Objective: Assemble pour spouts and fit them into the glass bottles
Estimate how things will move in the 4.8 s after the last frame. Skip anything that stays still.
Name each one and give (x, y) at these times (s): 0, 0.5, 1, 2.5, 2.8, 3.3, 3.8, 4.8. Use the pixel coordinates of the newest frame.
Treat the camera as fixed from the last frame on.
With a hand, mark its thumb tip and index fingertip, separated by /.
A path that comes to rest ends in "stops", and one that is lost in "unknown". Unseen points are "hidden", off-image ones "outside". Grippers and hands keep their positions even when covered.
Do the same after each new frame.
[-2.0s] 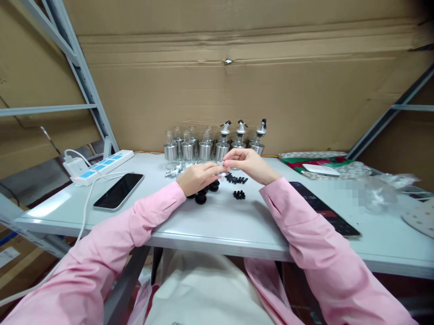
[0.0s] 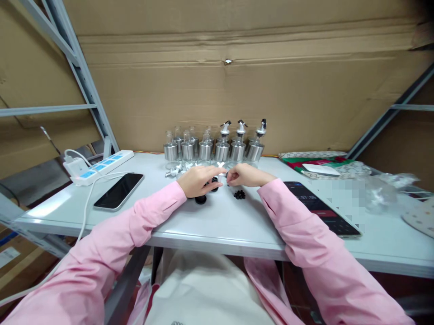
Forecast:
small black spout cap: (229, 184) (235, 230) hidden hidden hidden hidden (225, 163) (225, 160)
right hand: (231, 185)/(229, 185) (229, 165)/(225, 166) (203, 259)/(187, 238) (225, 158)/(227, 162) (222, 157)/(228, 162) (224, 157)/(224, 155) (226, 156)/(229, 161) (226, 160)/(229, 160)

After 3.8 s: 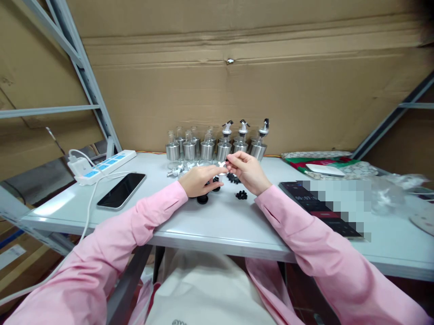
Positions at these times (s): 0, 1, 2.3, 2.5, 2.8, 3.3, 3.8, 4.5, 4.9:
white plastic spout body: (222, 167) (222, 164) (225, 168) (224, 168) (222, 161) (228, 159) (232, 155) (225, 162) (226, 160)
black stopper with metal collar: hidden hidden hidden hidden (216, 181) (215, 181) (218, 168) (220, 163) (221, 162)
left hand: (222, 184)/(226, 175) (221, 181)/(226, 173) (222, 183)/(227, 174) (223, 184)/(227, 175) (211, 170)/(219, 154) (215, 184)/(219, 178) (214, 173)/(219, 170) (211, 168)/(217, 166) (214, 169)/(218, 166)
right hand: (227, 156)/(231, 161) (228, 159)/(231, 160) (232, 163)/(223, 163) (230, 164)/(223, 163) (230, 156)/(227, 159) (235, 149)/(237, 158) (234, 153)/(246, 158) (226, 157)/(224, 159) (228, 155)/(226, 156)

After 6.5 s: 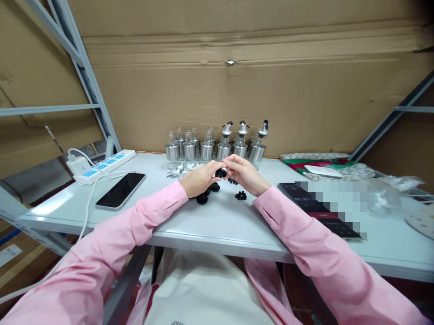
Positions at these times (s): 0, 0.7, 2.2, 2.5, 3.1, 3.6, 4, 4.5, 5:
white plastic spout body: (223, 168) hidden hidden hidden (214, 157) (215, 160) (216, 160) (214, 163) (210, 163)
black stopper with metal collar: (221, 172) (215, 169) (215, 174) (215, 173) (214, 165) (213, 168) (212, 169) (209, 171) (206, 168)
left hand: (218, 179)/(225, 169) (216, 174)/(217, 158) (213, 178)/(204, 179) (212, 177)/(205, 178) (215, 170)/(213, 162) (218, 176)/(217, 165) (215, 174)/(216, 168) (211, 174)/(214, 169) (207, 173)/(214, 175)
right hand: (223, 162)/(226, 163) (218, 166)/(218, 166) (219, 179)/(218, 174) (219, 177)/(220, 171) (215, 176)/(221, 165) (217, 172)/(221, 169) (220, 168)/(219, 168) (243, 174)/(241, 176) (250, 178)/(249, 180)

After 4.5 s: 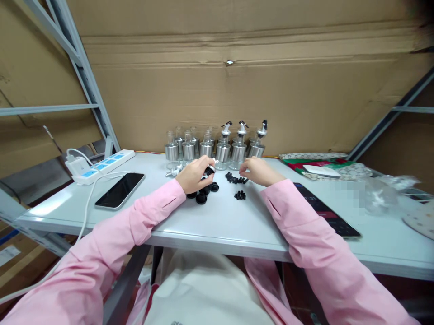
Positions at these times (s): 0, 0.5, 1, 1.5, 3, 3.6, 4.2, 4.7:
white plastic spout body: (214, 162) (210, 163) (214, 172) (213, 171) (215, 174) stops
black spout lever: (245, 181) (247, 178) (225, 176) (224, 162) (222, 171) stops
left hand: (211, 174)/(214, 169) (207, 173)/(214, 174) (221, 181)/(219, 180) (216, 175)/(216, 168) (220, 183)/(216, 173) (221, 182)/(216, 172) (211, 175)/(211, 169) (217, 180)/(214, 170)
right hand: (242, 174)/(241, 176) (249, 178)/(249, 180) (226, 179)/(226, 176) (224, 164)/(225, 162) (222, 172)/(221, 167) (220, 174)/(221, 170) (222, 170)/(215, 167) (221, 169)/(218, 169)

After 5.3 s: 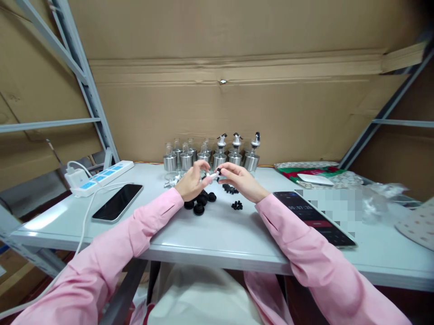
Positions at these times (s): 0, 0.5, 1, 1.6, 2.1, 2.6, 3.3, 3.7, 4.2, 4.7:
white plastic spout body: (214, 175) (234, 165) (250, 161) (244, 153) (228, 161) (229, 163) hidden hidden (208, 113) (204, 139)
black stopper with metal collar: (208, 177) (231, 171) (247, 169) (241, 160) (227, 169) (227, 173) (227, 176) (227, 179) (208, 122) (204, 145)
black spout lever: (218, 172) hidden hidden hidden hidden (231, 153) hidden hidden (208, 106) (205, 135)
glass bottle with steel sleeve: (203, 157) (204, 162) (221, 185) (225, 198) (220, 203) (220, 204) (220, 206) (220, 206) (208, 148) (204, 161)
left hand: (209, 176)/(206, 166) (207, 148)/(207, 144) (226, 166)/(222, 163) (233, 178)/(229, 174) (232, 190)/(221, 168) (230, 190)/(224, 172) (228, 190)/(226, 169) (230, 189)/(224, 176) (209, 130)/(207, 119) (205, 149)/(204, 142)
right hand: (222, 170)/(218, 172) (234, 157)/(234, 161) (248, 146)/(251, 145) (248, 130)/(251, 127) (228, 145)/(226, 134) (217, 115)/(209, 126) (187, 147)/(194, 165) (190, 158)/(196, 171) (271, 119)/(262, 125) (240, 156)/(240, 161)

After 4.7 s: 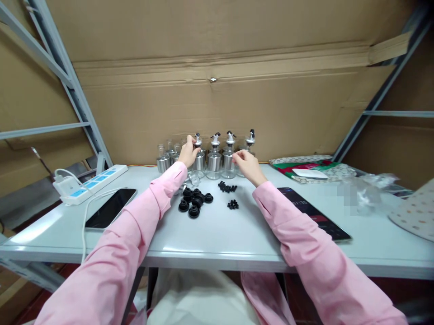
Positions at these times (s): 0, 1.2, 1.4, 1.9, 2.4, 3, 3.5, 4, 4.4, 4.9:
white plastic spout body: hidden hidden hidden hidden hidden (202, 174) (206, 175) (209, 177) (212, 181) (211, 181)
left hand: (199, 149)/(197, 142) (172, 166)/(159, 149) (180, 169)/(183, 163) (190, 182)/(195, 186) (189, 185)/(199, 189) (195, 176)/(197, 170) (202, 182)/(208, 181) (212, 193)/(216, 184) (214, 198)/(216, 189) (213, 197)/(216, 187)
right hand: (234, 155)/(234, 159) (249, 156)/(256, 150) (240, 157)/(241, 153) (231, 160)/(231, 159) (206, 173)/(202, 187) (208, 168)/(203, 177) (214, 168)/(211, 170) (210, 176)/(212, 178) (215, 180)/(220, 186) (227, 204)/(226, 204)

